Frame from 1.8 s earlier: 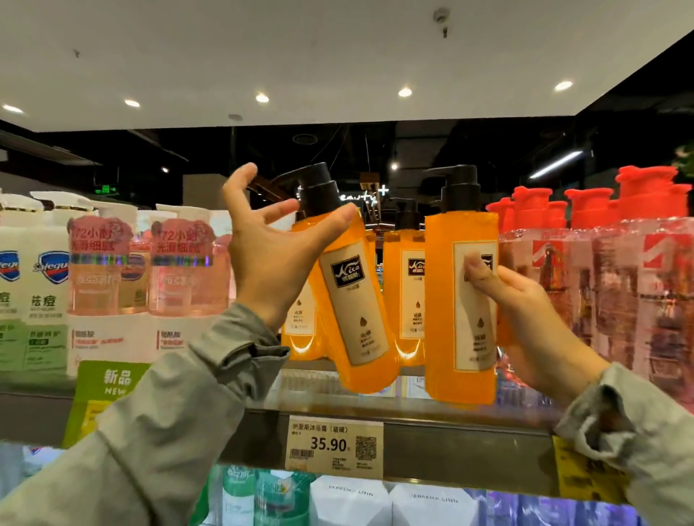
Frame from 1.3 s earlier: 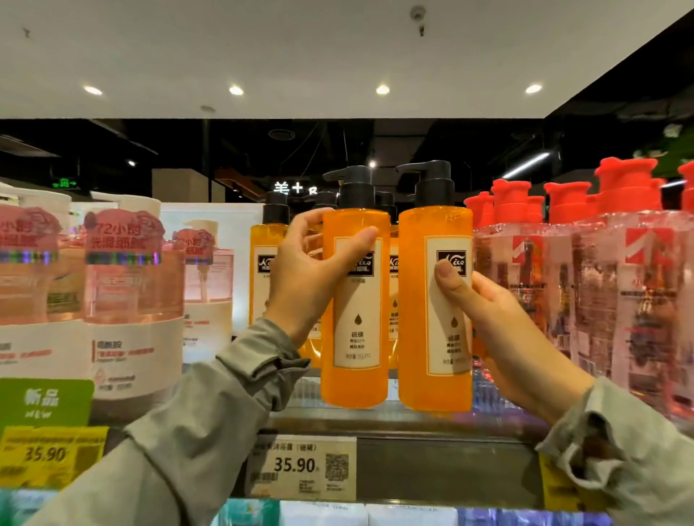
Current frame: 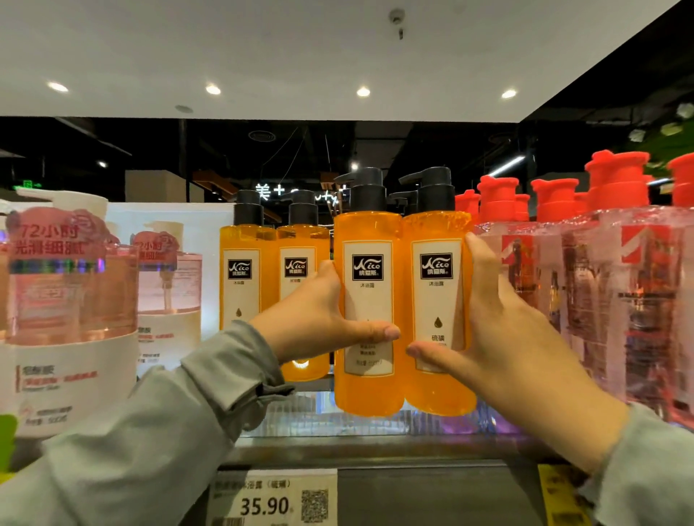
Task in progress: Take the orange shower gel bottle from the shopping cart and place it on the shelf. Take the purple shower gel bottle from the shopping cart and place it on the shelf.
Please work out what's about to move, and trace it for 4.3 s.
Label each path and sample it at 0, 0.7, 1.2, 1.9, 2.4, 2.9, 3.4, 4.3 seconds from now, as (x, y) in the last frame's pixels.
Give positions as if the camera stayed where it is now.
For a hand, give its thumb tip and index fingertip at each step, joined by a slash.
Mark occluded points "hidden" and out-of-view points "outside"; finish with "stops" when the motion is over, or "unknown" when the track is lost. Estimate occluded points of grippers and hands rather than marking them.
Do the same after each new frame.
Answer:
left hand: (401, 328)/(364, 270) (403, 323)/(362, 261) (405, 324)/(361, 265) (396, 364)/(377, 305) outside/(491, 481) outside outside outside
right hand: (403, 350)/(464, 231) (418, 338)/(463, 303) (428, 332)/(462, 353) (430, 374)/(438, 347) outside/(508, 515) outside outside outside

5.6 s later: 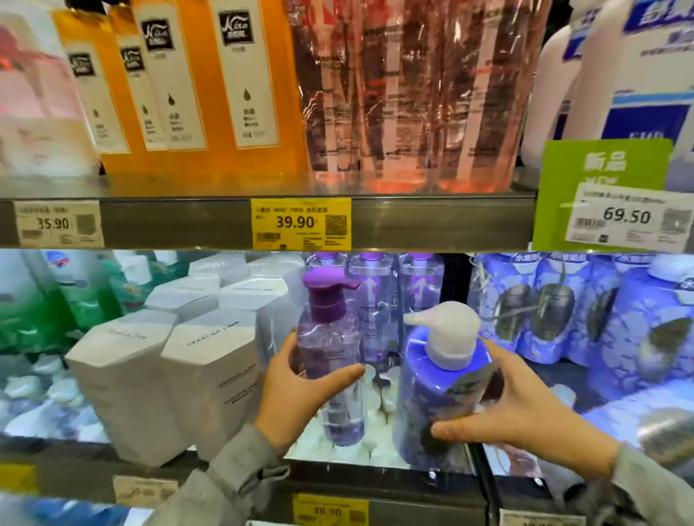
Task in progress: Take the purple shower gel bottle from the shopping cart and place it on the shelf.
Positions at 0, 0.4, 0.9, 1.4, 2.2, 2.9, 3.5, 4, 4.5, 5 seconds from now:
clear purple bottle with purple pump: (332, 363) (341, 358) (340, 364) (340, 366) (336, 343) (334, 330) (327, 319) (327, 317) (323, 321) (328, 323)
lavender floral bottle with white pump: (439, 396) (419, 381) (416, 382) (415, 385) (419, 381) (416, 381) (408, 380) (405, 382) (462, 405) (611, 394)
left hand: (360, 378)/(335, 325) (370, 362)/(341, 331) (364, 370)/(338, 334) (375, 395)/(327, 353) (348, 368)/(325, 336) (345, 355)/(317, 317) (341, 358)/(306, 321) (341, 362)/(309, 324) (364, 383)/(332, 338) (450, 409)/(453, 395)
right hand: (436, 433)/(423, 351) (418, 413)/(413, 350) (410, 399)/(413, 335) (412, 396)/(410, 336) (402, 394)/(424, 336) (406, 399)/(423, 339) (389, 391)/(426, 341) (381, 399)/(417, 349) (416, 438)/(466, 375) (557, 378)/(597, 363)

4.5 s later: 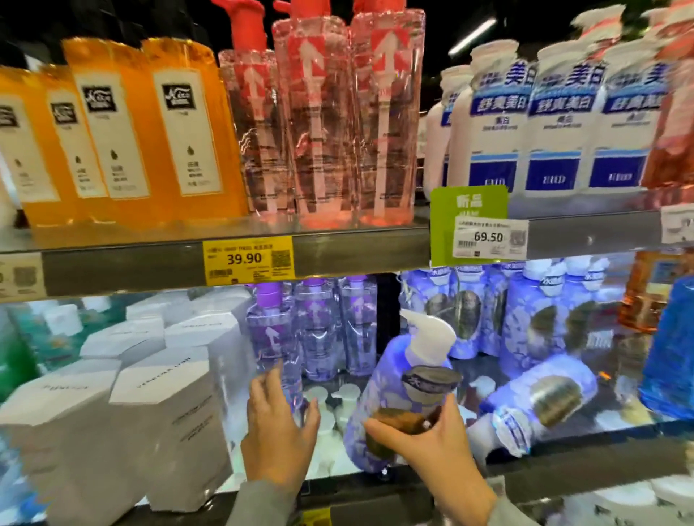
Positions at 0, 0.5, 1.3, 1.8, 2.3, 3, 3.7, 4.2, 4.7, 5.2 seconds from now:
lavender floral bottle with white pump: (399, 399) (495, 372) (482, 330) (481, 332) (487, 322) stops
lavender floral bottle with white pump: (540, 401) (540, 401) (540, 401) (540, 401) (540, 401) (525, 395) (487, 389) (517, 372) (508, 378) (465, 351)
left hand: (316, 399)/(283, 362) (393, 410)/(394, 395) (413, 384)/(412, 373) (414, 388)/(416, 377) (411, 393)/(413, 381) (415, 413)/(416, 407) (386, 419)/(388, 414) (404, 411)/(404, 406) (414, 410)/(418, 405) (411, 413)/(410, 407)
right hand: (365, 436)/(401, 375) (464, 363)/(496, 349) (467, 342)/(487, 316) (469, 344)/(501, 304) (478, 338)/(507, 318) (531, 416)/(496, 370) (507, 425)/(490, 372) (501, 391)/(510, 331) (498, 415)/(518, 343) (450, 384)/(469, 351)

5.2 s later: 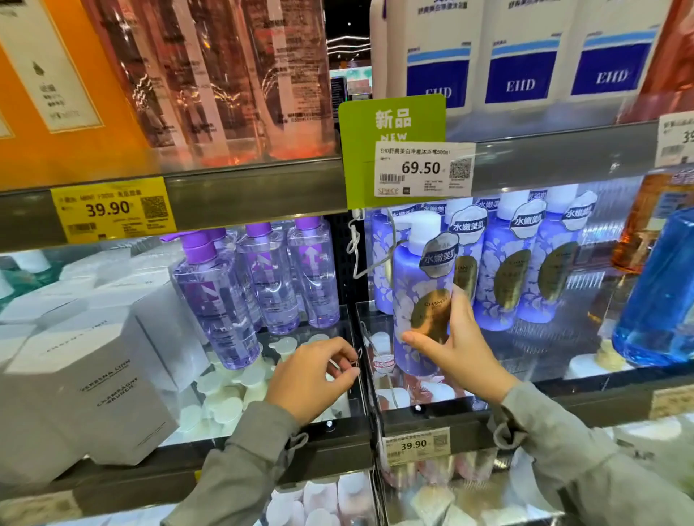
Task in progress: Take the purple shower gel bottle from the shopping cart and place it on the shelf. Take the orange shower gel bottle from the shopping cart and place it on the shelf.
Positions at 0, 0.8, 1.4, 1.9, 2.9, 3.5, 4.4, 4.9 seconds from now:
lavender floral bottle with white pump: (423, 302) (415, 284) (409, 274) (407, 275) (407, 275) (407, 275) hidden hidden
left hand: (358, 368)/(358, 362) (342, 371)/(342, 364) (333, 373)/(332, 367) (341, 372)/(341, 366) (371, 484)/(374, 475) outside outside unknown
right hand: (401, 337)/(427, 302) (391, 341)/(385, 348) (394, 323)/(395, 329) (385, 334)/(387, 331) (438, 471)/(432, 462) outside outside outside

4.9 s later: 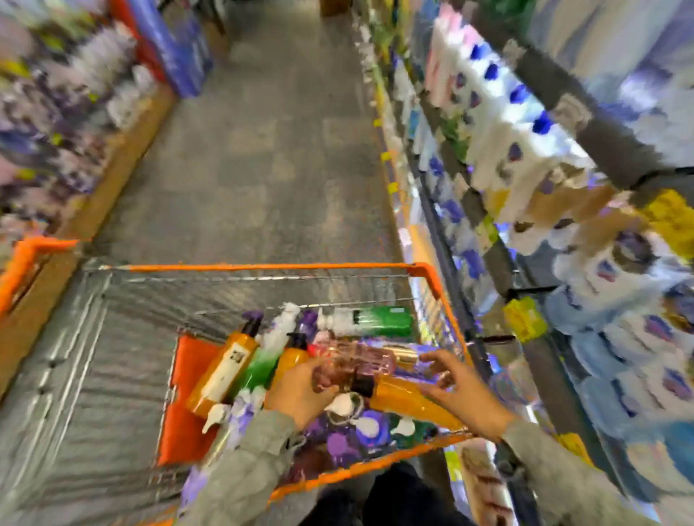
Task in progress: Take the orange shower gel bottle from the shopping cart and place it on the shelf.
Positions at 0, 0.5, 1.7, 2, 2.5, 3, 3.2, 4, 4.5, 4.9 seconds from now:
orange shower gel bottle: (291, 367) (291, 367) (295, 387) (299, 375) (328, 350) (333, 332) (328, 371) hidden hidden hidden
orange shower gel bottle: (410, 399) (410, 399) (421, 418) (404, 392) (409, 348) (434, 326) (456, 361) outside hidden hidden
left hand: (338, 392)/(336, 378) (290, 406)/(280, 387) (310, 394)/(278, 375) (317, 375)/(287, 354) (352, 353)/(330, 320) (338, 338)/(341, 295) (341, 392)/(358, 332) unknown
right hand: (415, 394)/(413, 366) (366, 396)/(367, 360) (394, 411)/(395, 374) (380, 398)/(392, 362) (389, 356)/(405, 308) (410, 358)/(431, 294) (432, 435)/(447, 334) unknown

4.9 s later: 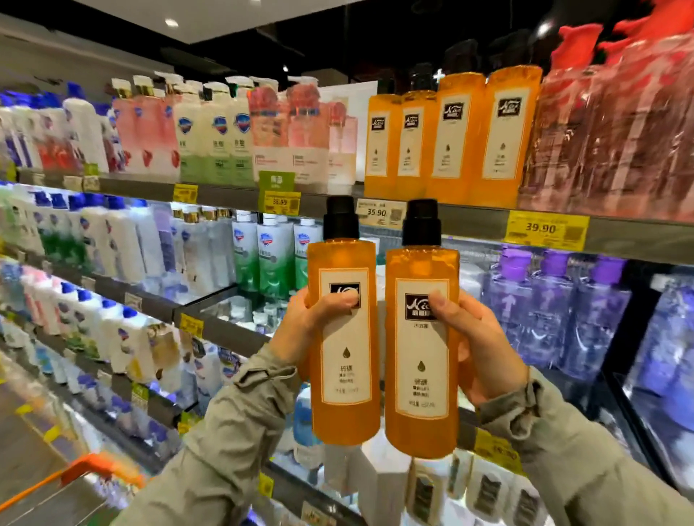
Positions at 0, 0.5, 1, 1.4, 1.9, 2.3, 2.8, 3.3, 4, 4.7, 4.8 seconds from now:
orange shower gel bottle: (344, 334) (324, 155) (356, 111) (362, 139) (359, 138) (358, 136) (368, 139) (379, 141) stops
orange shower gel bottle: (422, 342) (370, 147) (400, 104) (398, 136) (392, 133) (393, 134) (392, 135) (391, 134) (391, 135) stops
left hand: (356, 305)/(361, 294) (317, 133)/(335, 126) (362, 88)/(374, 80) (366, 119)/(378, 111) (364, 117)/(362, 105) (368, 142)/(354, 94) (381, 144)/(370, 116) (387, 146)/(374, 124) (381, 144)/(363, 115) stops
right hand: (424, 298)/(407, 290) (385, 106)/(361, 116) (390, 70)/(400, 64) (393, 98)/(400, 102) (383, 126)/(402, 96) (372, 120)/(420, 73) (370, 133)/(412, 62) (373, 136)/(414, 62) (372, 160)/(404, 75) (378, 162)/(407, 86) (378, 158)/(408, 85)

